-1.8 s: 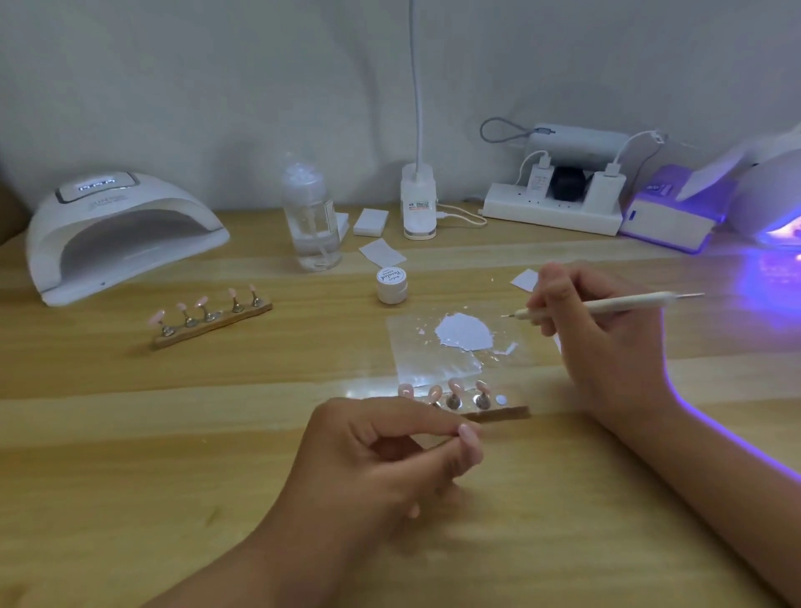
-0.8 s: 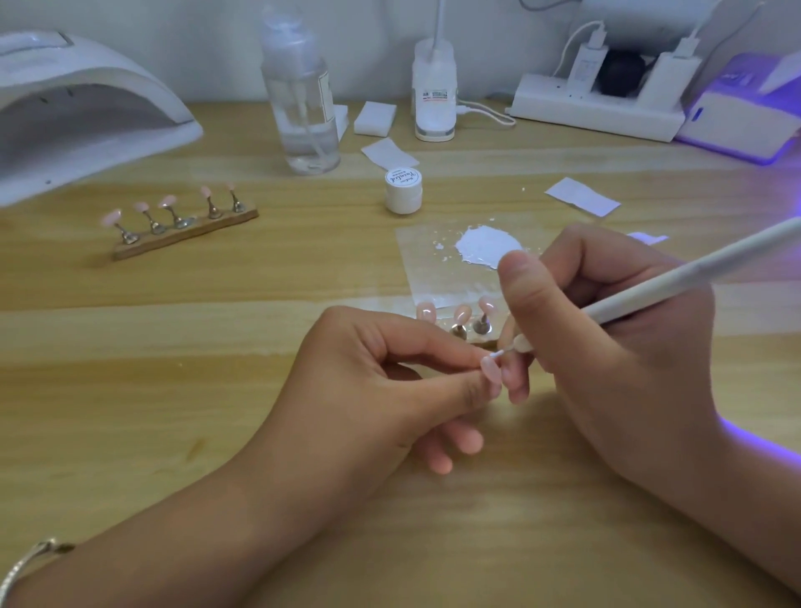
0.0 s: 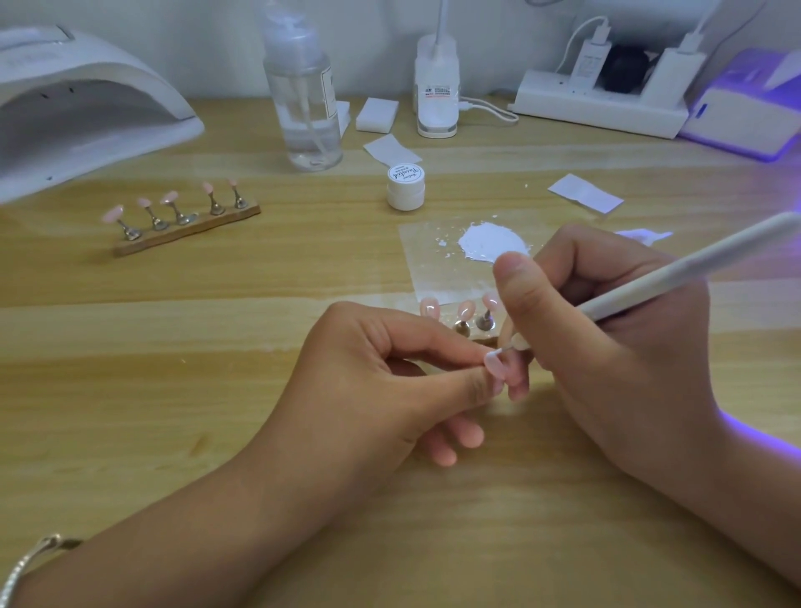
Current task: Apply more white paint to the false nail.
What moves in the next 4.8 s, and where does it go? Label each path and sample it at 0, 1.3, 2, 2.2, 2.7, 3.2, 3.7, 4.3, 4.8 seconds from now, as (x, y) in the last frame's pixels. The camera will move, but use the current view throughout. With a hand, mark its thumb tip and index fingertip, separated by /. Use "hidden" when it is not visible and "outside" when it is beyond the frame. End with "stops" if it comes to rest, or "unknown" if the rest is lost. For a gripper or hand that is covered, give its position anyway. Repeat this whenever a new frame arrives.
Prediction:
white dotting tool: (657, 281) (732, 232) (664, 309) (661, 306) (662, 303) (719, 233) (537, 171) (664, 326) (655, 325)
left hand: (512, 378)/(511, 376) (514, 373)/(507, 370) (511, 382)/(510, 376) (510, 381)/(510, 381) (514, 381)/(512, 379) (513, 380)/(509, 370) (522, 379)/(513, 371) (519, 377)/(514, 365) (518, 377)/(520, 360)
right hand: (507, 255)/(539, 326) (587, 167)/(604, 268) (506, 272)/(550, 341) (505, 271)/(548, 340) (505, 274)/(548, 340) (583, 178)/(623, 265) (474, 174)/(507, 216) (578, 245)/(591, 345) (555, 251)/(562, 334)

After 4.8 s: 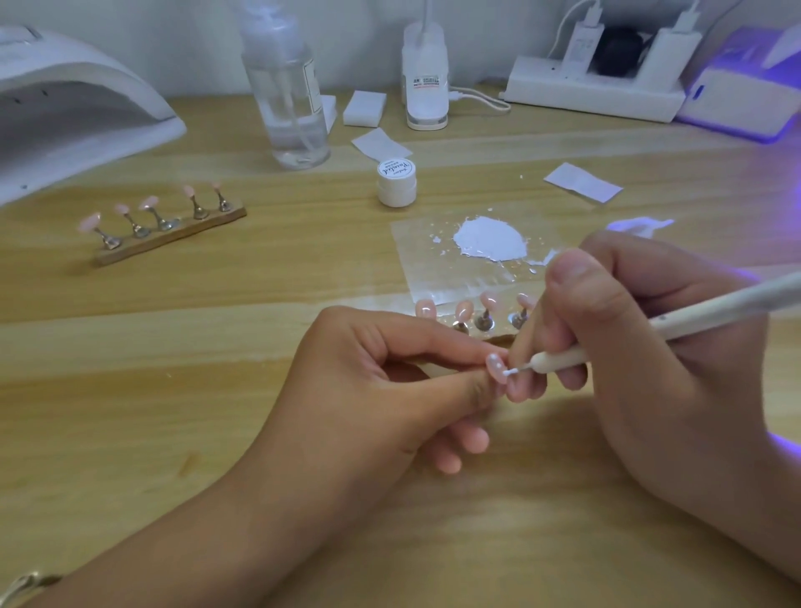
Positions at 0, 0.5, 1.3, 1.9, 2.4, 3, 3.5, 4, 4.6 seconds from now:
white dotting tool: (670, 325) (670, 318) (628, 331) (602, 339) (656, 245) (617, 269) (656, 249) (642, 227) (611, 123)
pink false nail on metal stand: (497, 369) (498, 368) (505, 360) (505, 367) (580, 279) (568, 294) stops
pink false nail on metal stand: (522, 308) (522, 308) (522, 308) (522, 308) (522, 308) (522, 308) (555, 286) (489, 279) (390, 232)
left hand: (522, 382)/(523, 364) (522, 386)/(522, 365) (528, 386)/(498, 354) (517, 384)/(422, 338) (518, 376)/(475, 336) (461, 351)/(437, 334) (462, 350)/(441, 334) (517, 308)/(508, 278) (414, 247)/(407, 237)

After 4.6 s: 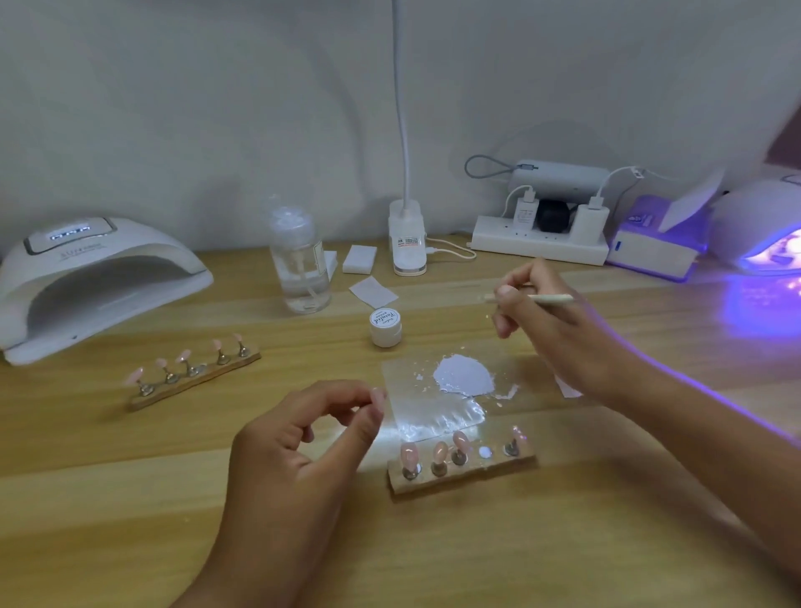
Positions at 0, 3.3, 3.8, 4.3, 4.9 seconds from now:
white dotting tool: (538, 298) hidden (527, 394) (512, 322) (500, 326)
pink false nail on metal stand: (377, 400) (433, 445) (428, 440) (417, 428) (410, 425)
left hand: (394, 414)/(390, 403) (426, 448)/(433, 444) (422, 447)/(435, 441) (417, 431)/(431, 423) (416, 423)/(432, 421)

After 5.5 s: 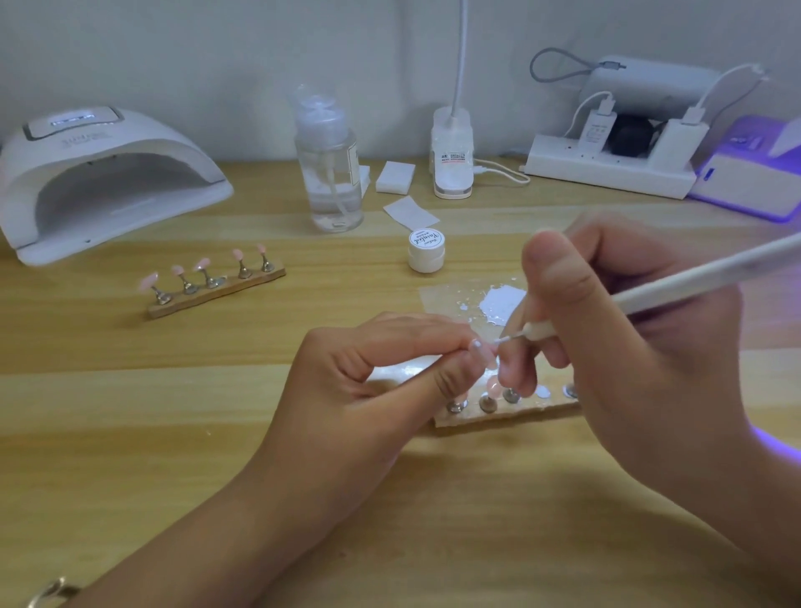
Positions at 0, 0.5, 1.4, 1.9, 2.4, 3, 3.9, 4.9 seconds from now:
white dotting tool: (663, 291) (649, 299) (642, 295) (645, 287) (675, 196) (590, 256) (652, 317) (660, 310)
pink false nail on metal stand: (483, 352) (484, 354) (483, 353) (483, 352) (476, 347) (465, 339) (485, 357) (482, 356)
left hand: (480, 365)/(490, 349) (477, 363)/(489, 352) (468, 363)/(479, 353) (468, 365)/(480, 350) (470, 355)/(485, 349) (469, 349)/(480, 341) (479, 366)/(492, 347) (479, 366)/(492, 351)
right hand: (535, 234)/(556, 318) (510, 242)/(537, 324) (502, 256)/(526, 327) (511, 241)/(532, 322) (580, 143)/(569, 224) (512, 245)/(537, 290) (516, 264)/(539, 342) (505, 264)/(534, 342)

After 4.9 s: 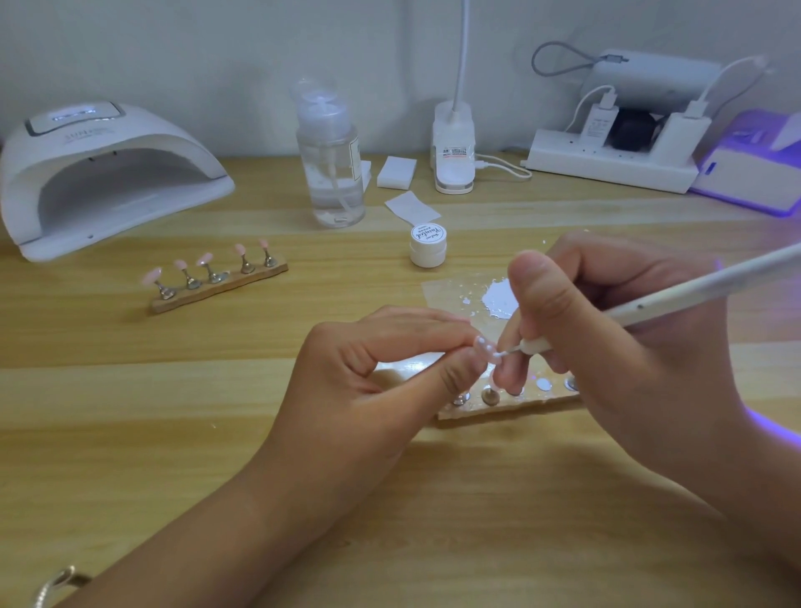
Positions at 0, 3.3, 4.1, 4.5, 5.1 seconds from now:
white dotting tool: (663, 301) hidden hidden (623, 256) (704, 216)
pink false nail on metal stand: (486, 349) hidden (551, 375) stops
pink false nail on metal stand: (517, 381) (517, 381) (494, 350) (456, 328) (478, 336)
left hand: (483, 359)/(495, 344) (507, 411)/(495, 380) (501, 359)/(517, 360) (452, 340)/(475, 348) (491, 340)/(510, 341)

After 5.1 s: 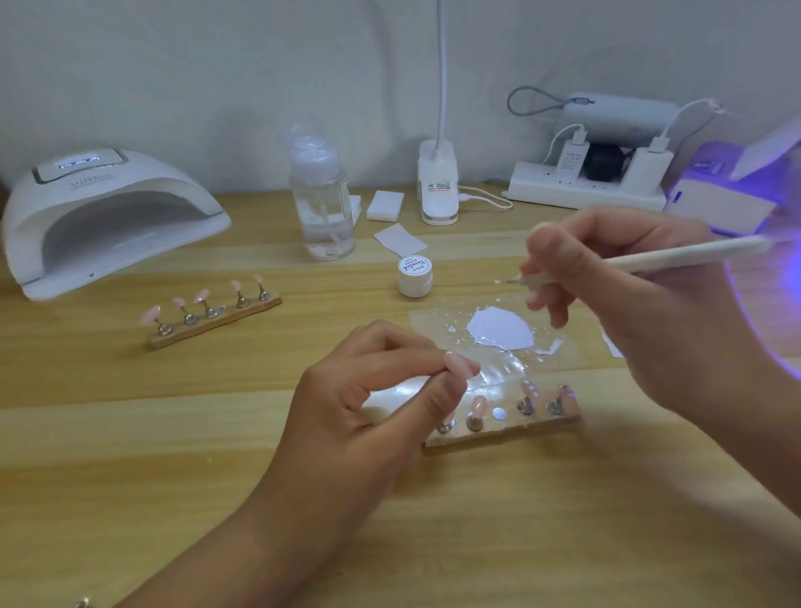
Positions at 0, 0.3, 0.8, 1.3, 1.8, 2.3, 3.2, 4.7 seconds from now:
white dotting tool: (645, 261) (650, 303) (631, 316) (624, 315) (625, 315) (625, 310) (626, 313) hidden
pink false nail on metal stand: (458, 366) (472, 381) (477, 389) (478, 393) (478, 392) (478, 392) (478, 393) (460, 380)
left hand: (467, 372)/(485, 372) (478, 384)/(499, 386) (487, 391)/(505, 403) (485, 394)/(502, 408) (485, 394)/(507, 407) (484, 395)/(501, 401) (483, 392)/(498, 403) (474, 382)/(494, 381)
right hand: (538, 212)/(529, 271) (520, 247)/(516, 327) (488, 285)/(531, 358) (472, 292)/(516, 360) (479, 294)/(517, 361) (484, 279)/(529, 354) (485, 295)/(522, 364) unknown

